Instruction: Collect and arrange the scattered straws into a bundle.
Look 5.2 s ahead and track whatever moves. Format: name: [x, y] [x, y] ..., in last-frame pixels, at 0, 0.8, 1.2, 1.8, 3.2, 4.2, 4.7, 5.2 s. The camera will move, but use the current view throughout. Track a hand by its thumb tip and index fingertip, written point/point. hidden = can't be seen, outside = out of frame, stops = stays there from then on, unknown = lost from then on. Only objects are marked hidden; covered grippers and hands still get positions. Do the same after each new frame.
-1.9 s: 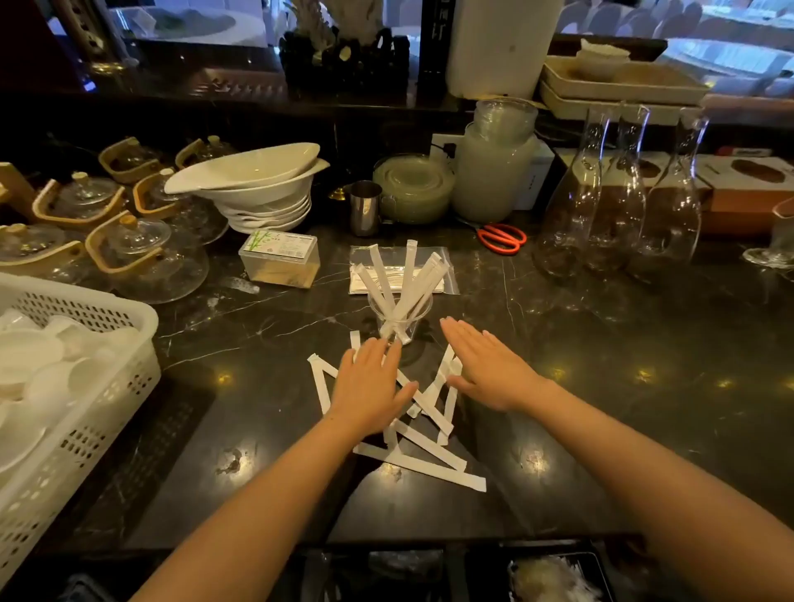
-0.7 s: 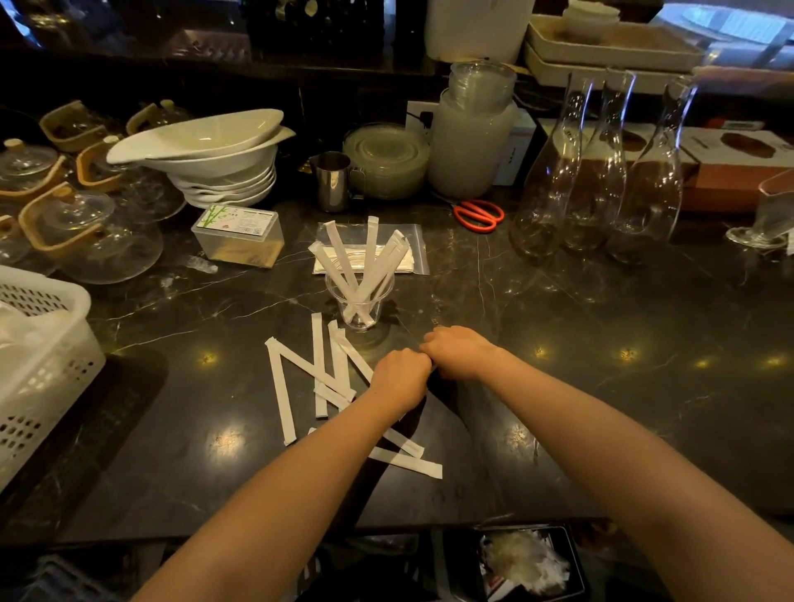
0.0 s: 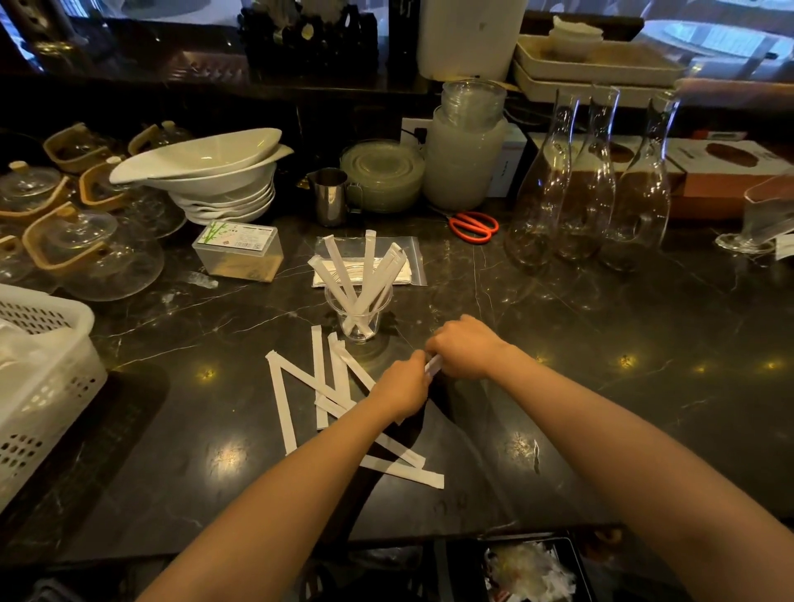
bundle of white paper-wrapped straws: [429, 367] [355, 325] [304, 359] [261, 411] [241, 408] [250, 367] [257, 347] [269, 361]
left hand: [429, 373]/[426, 369] [373, 322]/[383, 351] [323, 337]/[324, 365] [282, 373]/[279, 407] [264, 377]/[258, 406] [270, 331]/[278, 357] [267, 299]/[297, 305] [261, 316]/[305, 345]
right hand: [438, 357]/[434, 357] [339, 289]/[335, 257] [291, 319]/[278, 300] [343, 378]/[351, 348] [347, 374]/[348, 371] [294, 289]/[300, 282] [269, 299]/[272, 289] [260, 324]/[261, 318]

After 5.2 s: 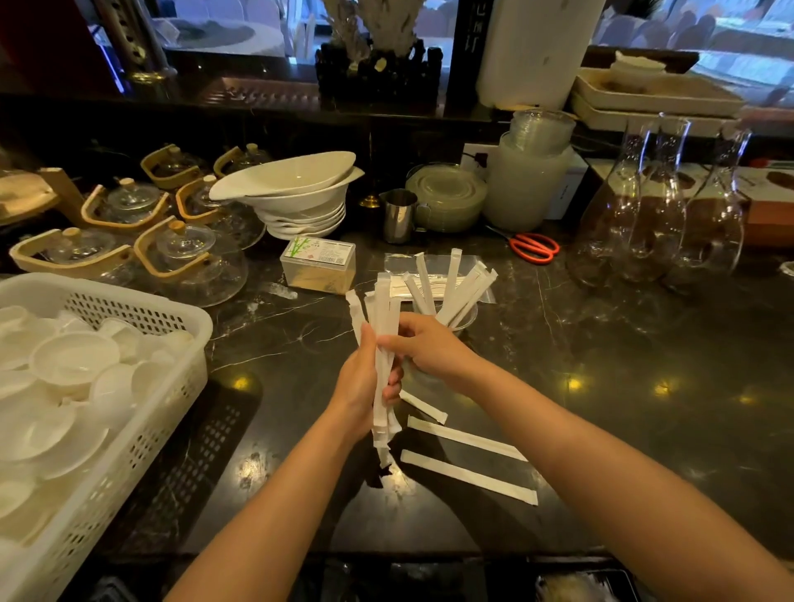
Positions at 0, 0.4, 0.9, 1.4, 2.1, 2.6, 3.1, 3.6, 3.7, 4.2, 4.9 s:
bundle of white paper-wrapped straws: [381, 366] [377, 372] [350, 393] [344, 405] [318, 413] [313, 413] [311, 410] [331, 382] [347, 375] [397, 365] [418, 351]
left hand: [370, 323]/[407, 352] [409, 350]/[410, 356] [369, 365]/[380, 382] [363, 376]/[372, 394] [337, 384]/[349, 401] [331, 388]/[341, 403] [330, 383]/[336, 400] [365, 361]/[368, 370] [380, 358]/[385, 363] [418, 352]/[416, 348] [434, 341]/[441, 339]
right hand: [374, 330]/[368, 326] [385, 338]/[386, 330] [451, 459]/[453, 409] [466, 467]/[467, 445] [387, 401]/[393, 393] [366, 419]/[397, 374] [393, 400]/[391, 387] [377, 387]/[374, 385] [377, 381]/[374, 384] [407, 373]/[399, 376] [427, 343]/[430, 332]

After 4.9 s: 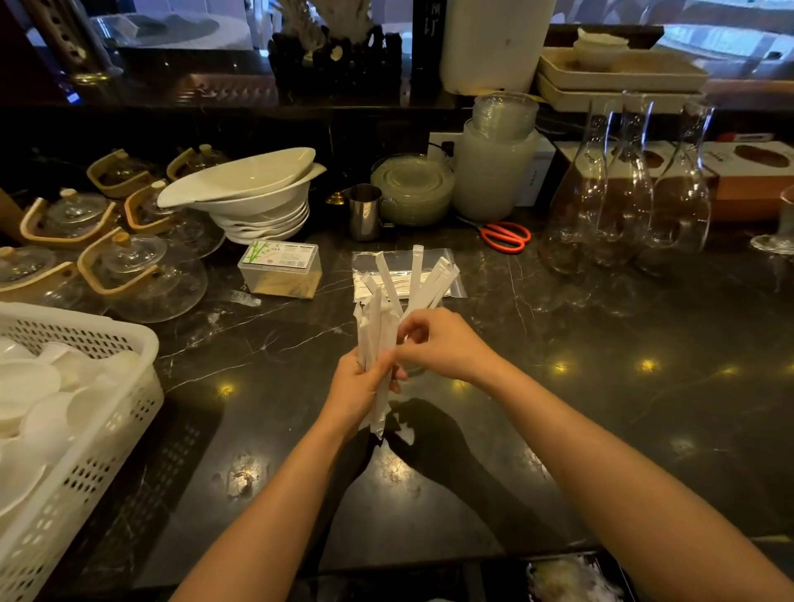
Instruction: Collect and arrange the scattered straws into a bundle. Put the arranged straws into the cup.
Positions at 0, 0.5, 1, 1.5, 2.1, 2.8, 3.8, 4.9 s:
bundle of white paper-wrapped straws: [377, 360] [388, 368] [394, 370] [397, 306] [410, 270] [411, 297] [408, 293] [406, 287]
left hand: [394, 348]/[401, 345] [403, 374]/[399, 351] [402, 380]/[411, 355] [417, 318]/[416, 289] [413, 277]/[417, 263] [410, 284]/[414, 255] [385, 257]/[398, 234] [373, 219]/[364, 208]
right hand: [385, 352]/[389, 339] [360, 367]/[362, 340] [367, 381]/[366, 355] [370, 286]/[363, 294] [390, 239]/[385, 236] [402, 284]/[401, 257] [419, 259]/[404, 245] [420, 203]/[435, 200]

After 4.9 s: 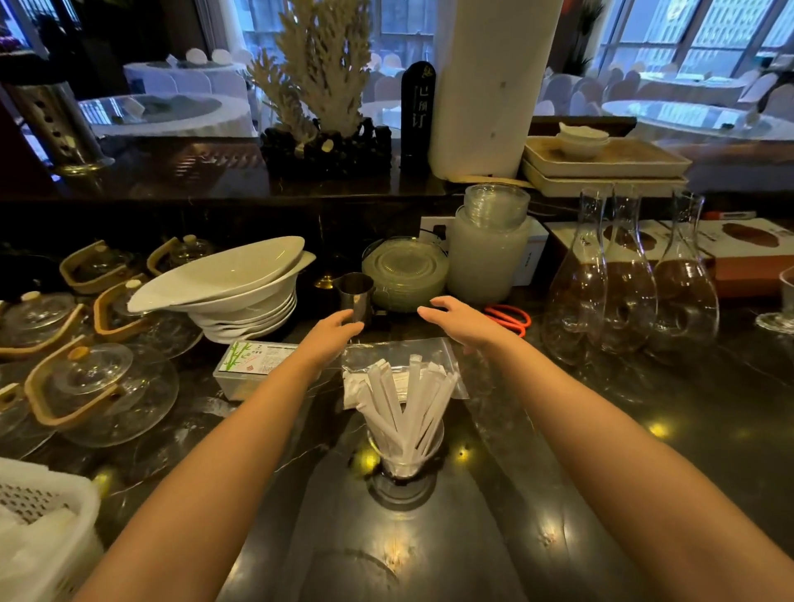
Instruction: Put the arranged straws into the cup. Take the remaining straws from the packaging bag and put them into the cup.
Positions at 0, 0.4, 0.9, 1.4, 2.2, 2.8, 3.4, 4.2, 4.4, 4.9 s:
clear plastic zip bag: [402, 370] [402, 356] [402, 353] [403, 311] [429, 583] outside hidden hidden hidden hidden
bunch of white paper-wrapped straws: [397, 382] [400, 385] [400, 387] [400, 337] [404, 463] [438, 572] outside outside stops
left hand: [364, 323]/[354, 307] [367, 378]/[346, 374] [358, 381]/[355, 381] [361, 318]/[357, 326] [339, 464]/[339, 445] [392, 597]/[386, 599] [431, 485]/[439, 548] [430, 492]/[434, 553] [430, 505]/[438, 545] [417, 503]/[441, 543]
right hand: [415, 308]/[430, 298] [427, 348]/[457, 342] [435, 380]/[449, 374] [434, 327]/[441, 328] [444, 425]/[440, 389] [456, 488]/[458, 492] [416, 532]/[436, 537] [415, 529]/[428, 552] [408, 546]/[428, 552] [409, 544]/[434, 554]

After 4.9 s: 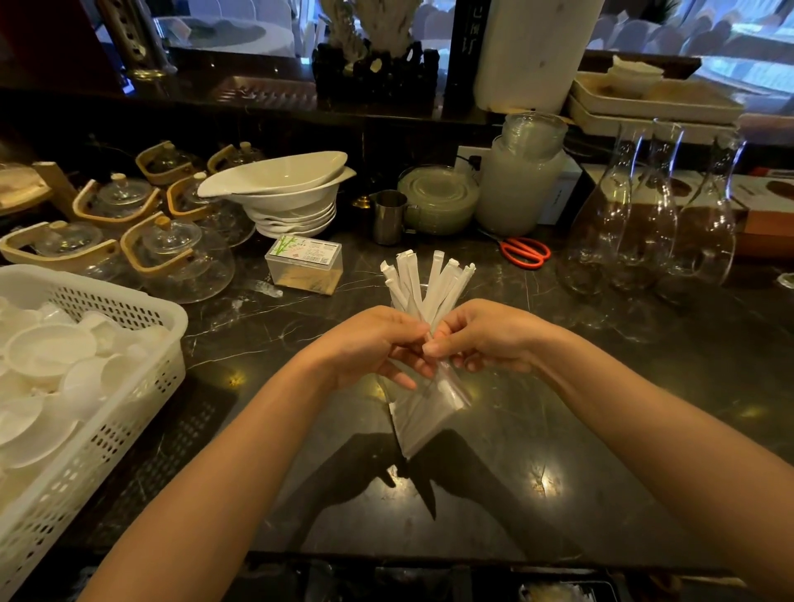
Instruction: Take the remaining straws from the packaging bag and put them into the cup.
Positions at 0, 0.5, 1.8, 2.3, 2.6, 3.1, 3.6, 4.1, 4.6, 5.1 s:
clear plastic zip bag: [426, 395] [428, 386] [408, 359] [408, 350] [404, 346] [399, 268] [410, 236] [427, 220] [440, 218] [440, 207]
bunch of white paper-wrapped straws: [428, 413] [427, 402] [417, 365] [409, 371] [397, 372] [385, 300] [385, 236] [407, 216] [420, 265] [420, 287]
left hand: [430, 328]/[444, 352] [429, 335]/[436, 354] [358, 328]/[360, 355] [377, 310]/[376, 339] [408, 301]/[402, 331] [355, 294]/[397, 303] [396, 223]/[398, 213] [423, 210]/[410, 186] [422, 191]/[433, 181] [415, 177]/[417, 171]
right hand: [420, 354]/[438, 357] [417, 344]/[432, 345] [455, 340]/[464, 355] [434, 329]/[435, 296] [396, 288]/[387, 290] [409, 197]/[395, 205] [472, 250]/[456, 188] [435, 220]/[428, 208] [439, 224]/[440, 208] [441, 223]/[449, 201]

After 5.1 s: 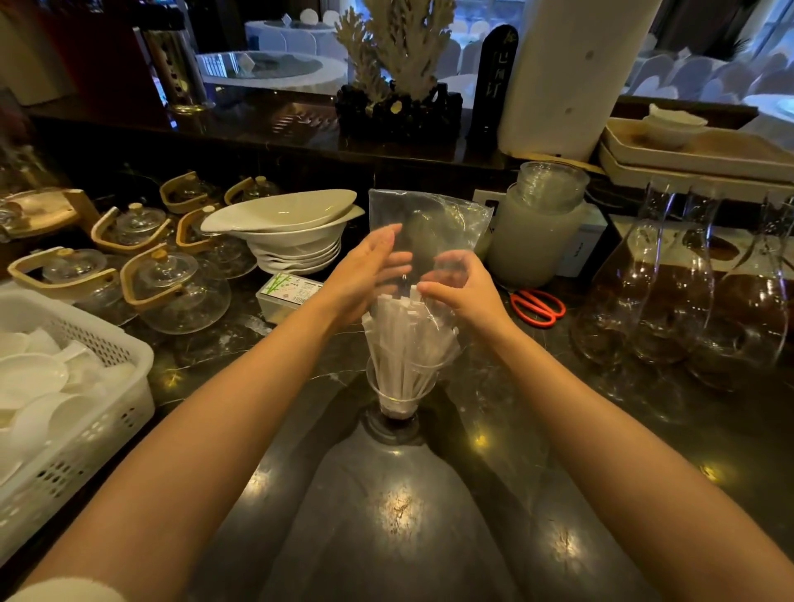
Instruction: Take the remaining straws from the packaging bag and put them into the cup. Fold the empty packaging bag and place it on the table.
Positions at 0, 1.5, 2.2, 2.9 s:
clear plastic zip bag: [422, 267] [449, 129] [458, 200] [418, 288]
left hand: [394, 235]/[402, 226] [385, 127]/[408, 122] [395, 182]/[395, 156] [372, 287]/[374, 258]
right hand: [419, 285]/[434, 260] [567, 150]/[554, 162] [541, 150]/[538, 155] [465, 284]/[462, 264]

